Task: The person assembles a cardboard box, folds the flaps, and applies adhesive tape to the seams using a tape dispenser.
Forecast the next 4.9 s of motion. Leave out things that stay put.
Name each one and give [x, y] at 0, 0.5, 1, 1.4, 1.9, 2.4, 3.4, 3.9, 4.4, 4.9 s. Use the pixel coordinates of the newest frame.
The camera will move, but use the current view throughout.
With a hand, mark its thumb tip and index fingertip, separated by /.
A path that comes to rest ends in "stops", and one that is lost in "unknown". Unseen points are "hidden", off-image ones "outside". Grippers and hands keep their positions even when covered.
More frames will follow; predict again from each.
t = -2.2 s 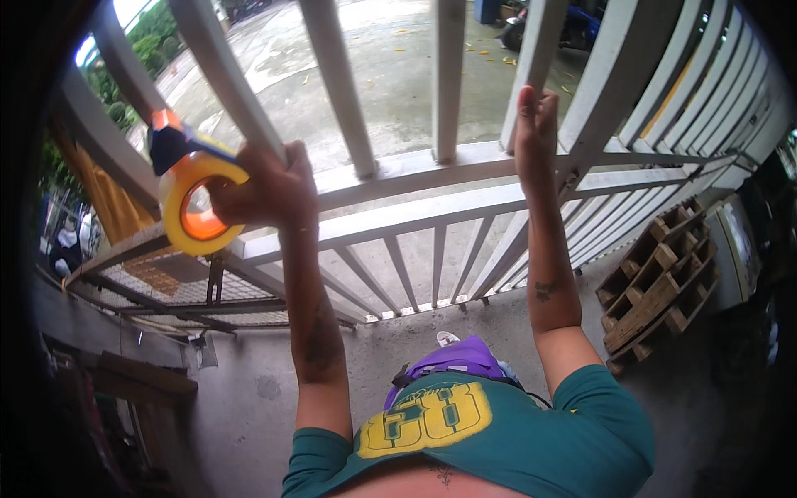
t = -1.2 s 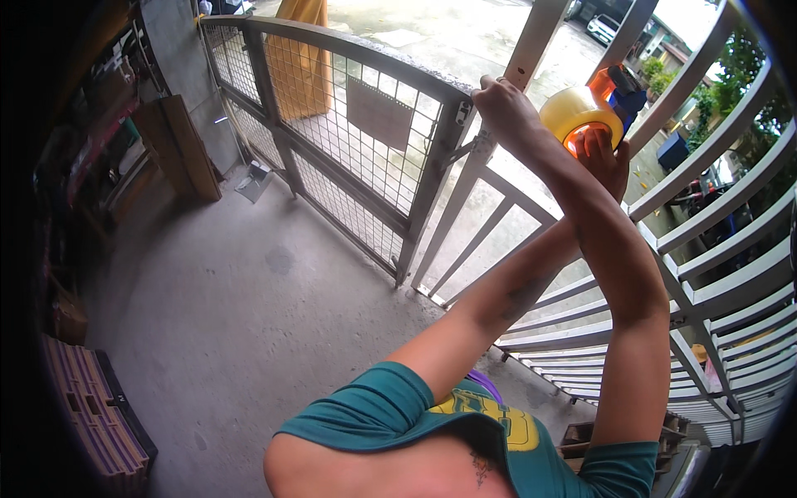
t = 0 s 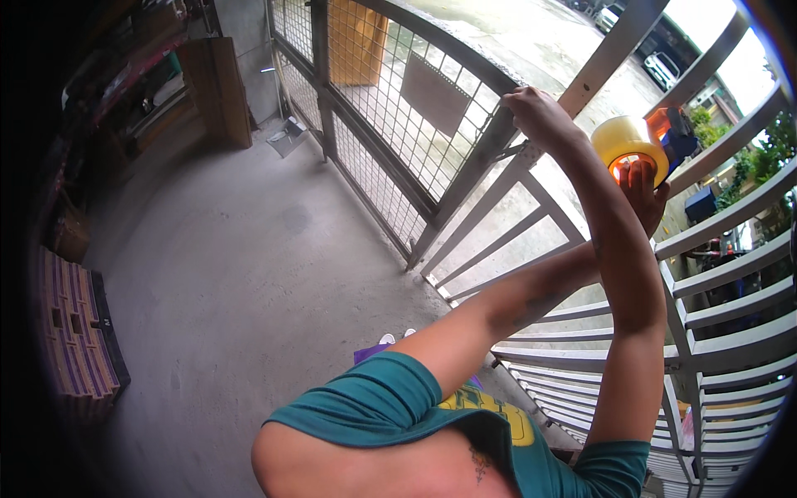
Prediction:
orange and blue tape dispenser: [640, 147] [416, 161] [254, 343] [229, 328] [184, 220] [165, 198] [154, 141] [136, 137] [140, 129] [142, 94]
brown illustration board cardboard box: [218, 93] [218, 93] [218, 93] [218, 93] [218, 93] [220, 74] [232, 85] [223, 84] [209, 66] [226, 83]
left hand: [661, 196]/[658, 180] [441, 212]/[442, 184] [257, 340]/[258, 338] [230, 321]/[232, 321] [189, 219]/[188, 220] [166, 193]/[167, 194] [157, 140]/[158, 143] [139, 136]/[139, 138] [143, 127]/[146, 128] [144, 97]/[145, 95]
right hand: [522, 119]/[513, 113] [405, 255]/[392, 229] [300, 219]/[300, 216] [287, 176]/[288, 175] [213, 89]/[214, 88] [203, 51]/[208, 43] [222, 48]/[226, 39] [204, 49]/[210, 45] [205, 10]/[209, 7] [209, 46]/[212, 39]

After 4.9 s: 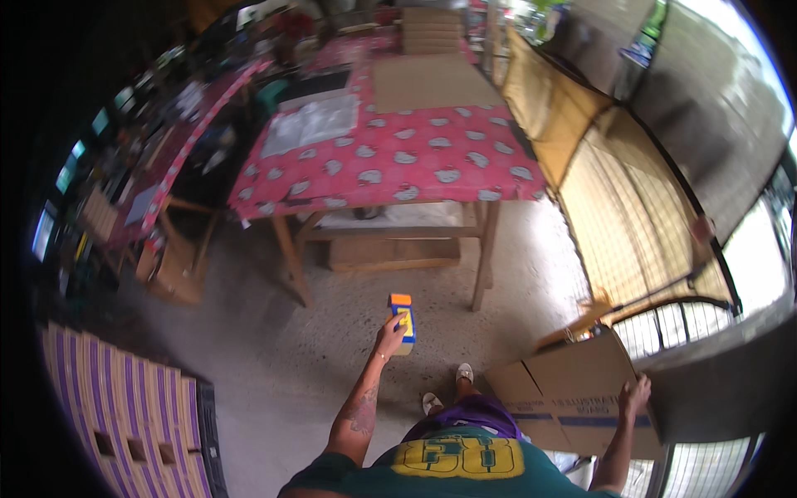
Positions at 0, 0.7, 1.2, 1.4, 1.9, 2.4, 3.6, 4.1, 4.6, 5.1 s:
orange and blue tape dispenser: [402, 324] [328, 211] [323, 175] [321, 176] [323, 174] [323, 174] [323, 174] [323, 174] hidden hidden
brown illustration board cardboard box: [575, 398] [571, 357] [583, 368] [589, 373] [596, 334] [668, 205] [459, 54] [380, 56] [428, 47] [416, 94]
left hand: [402, 327]/[402, 314] [351, 210]/[346, 199] [337, 184]/[340, 173] [336, 184]/[337, 173] [422, 179]/[422, 164] [507, 188]/[510, 170] [455, 83]/[444, 89] [468, 86]/[448, 91] outside outside
right hand: [627, 386]/[640, 375] [605, 336]/[614, 329] [598, 322]/[606, 316] [599, 334]/[607, 330] [654, 261]/[656, 259] [746, 180]/[750, 180] [614, 35]/[606, 31] [529, 26]/[520, 24] [504, 57]/[498, 61] [496, 0]/outside

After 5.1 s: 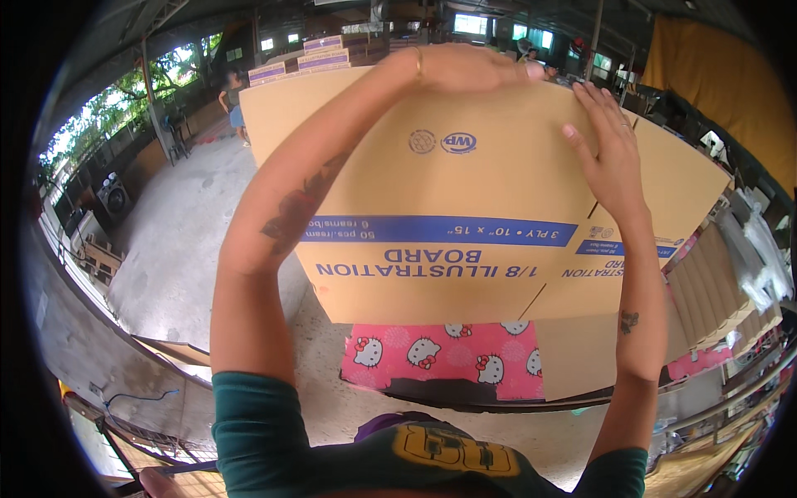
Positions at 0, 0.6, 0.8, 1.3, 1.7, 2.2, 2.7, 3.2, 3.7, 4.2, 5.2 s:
brown illustration board cardboard box: [467, 205] [480, 187] [485, 207] [492, 231] [490, 224] [484, 229] [482, 236] [498, 240] [498, 265] [477, 264] [439, 247]
left hand: [543, 84]/[518, 80] [388, 71]/[386, 63] [370, 58]/[362, 62] [294, 18]/[314, 24] [306, 94]/[334, 120] [296, 187]/[316, 177] [318, 246]/[300, 201] [485, 73]/[490, 40] [477, 189]/[475, 185] [363, 156]/[363, 158] [352, 180]/[371, 176]
right hand: [573, 125]/[583, 89] [674, 231]/[709, 212] [734, 298]/[761, 275] unknown

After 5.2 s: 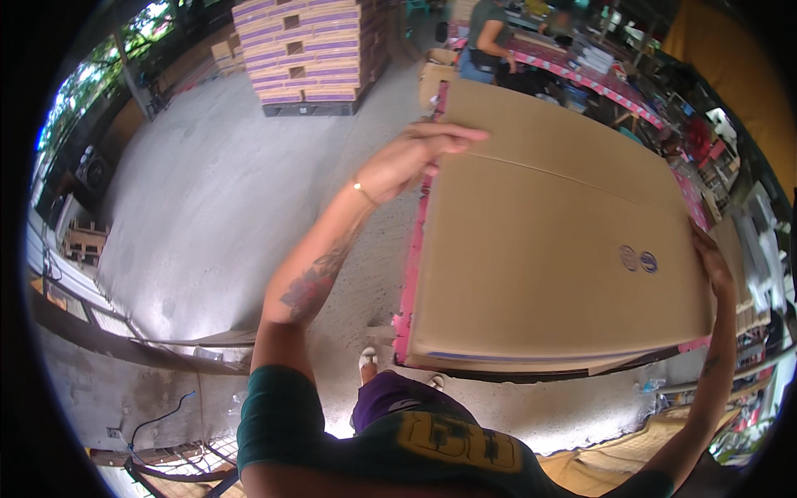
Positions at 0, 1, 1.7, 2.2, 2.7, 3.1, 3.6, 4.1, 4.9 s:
orange and blue tape dispenser: hidden [452, 130] [453, 46] [657, 101] [682, 185] [688, 200] [687, 200] [672, 197] [676, 205]
brown illustration board cardboard box: [554, 237] [547, 273] [541, 263] [545, 258] [547, 254] stops
left hand: [458, 144]/[479, 140] [458, 152]/[459, 138] [455, 51]/[460, 37] [678, 58]/[685, 60] [702, 158]/[702, 160] [703, 169]/[704, 174] [699, 173]/[698, 173] [687, 176]/[681, 180] [688, 192]/[672, 190]
right hand: [695, 236]/[692, 220] [694, 237]/[694, 232] [694, 243]/[692, 234] [689, 231]/[686, 222] [690, 235]/[689, 227] [712, 214]/[696, 219] [707, 192]/[696, 191] [749, 222]/[745, 225] [620, 274]/[610, 283]

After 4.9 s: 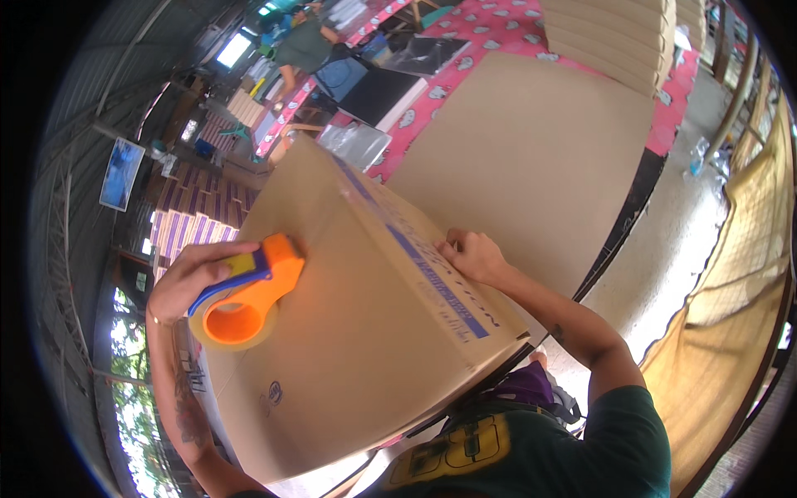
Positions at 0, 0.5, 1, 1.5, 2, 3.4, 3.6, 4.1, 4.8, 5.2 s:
orange and blue tape dispenser: [244, 294] [246, 294] [243, 294] [234, 331] [206, 388] [310, 383] [323, 382] [327, 382] [289, 289] [309, 279]
left hand: [227, 271]/[253, 250] [223, 273]/[250, 246] [244, 265]/[265, 247] [223, 339]/[236, 314] [198, 398]/[206, 380] [286, 407]/[276, 390] [300, 406]/[291, 389] [313, 387]/[313, 375] [283, 292]/[281, 281] [214, 405]/[215, 385]
right hand: [442, 245]/[457, 251] [447, 256]/[425, 235] [296, 286]/[271, 212] [312, 267]/[308, 214] [299, 251]/[305, 194] [248, 409]/[237, 380] [274, 416]/[272, 390] [288, 420]/[287, 394] [226, 436]/[219, 404] [230, 408]/[228, 370]

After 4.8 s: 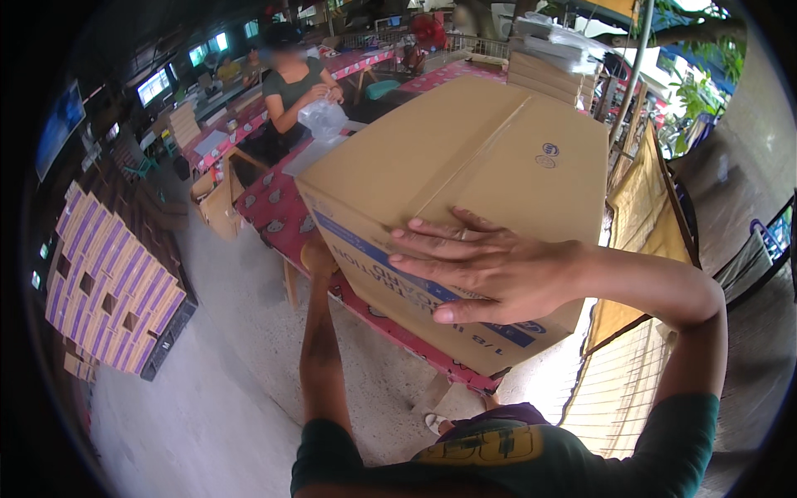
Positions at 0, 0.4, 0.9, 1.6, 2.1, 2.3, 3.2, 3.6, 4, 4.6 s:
orange and blue tape dispenser: [315, 256] [350, 241] [350, 241] [350, 241] [350, 241] [350, 241] [350, 241] [350, 241] hidden hidden
brown illustration board cardboard box: [467, 218] [467, 218] [467, 218] [486, 210] [484, 104] [462, 81] [236, 416] [250, 428] [201, 416] [165, 434]
left hand: [332, 242]/[328, 231] [432, 234]/[435, 202] [438, 221]/[439, 215] [426, 199]/[370, 189] [370, 171]/[295, 122] [247, 246]/[284, 195] outside outside outside/[189, 491] [157, 490]/[161, 492]
right hand: [445, 316]/[407, 259] [472, 229]/[441, 196] [545, 102]/[542, 96] [543, 96]/[535, 97] [641, 51]/[620, 42] [631, 68]/[612, 59] [277, 326]/[275, 342] [241, 355]/[248, 368] [191, 330]/[200, 343] [138, 369]/[146, 378]

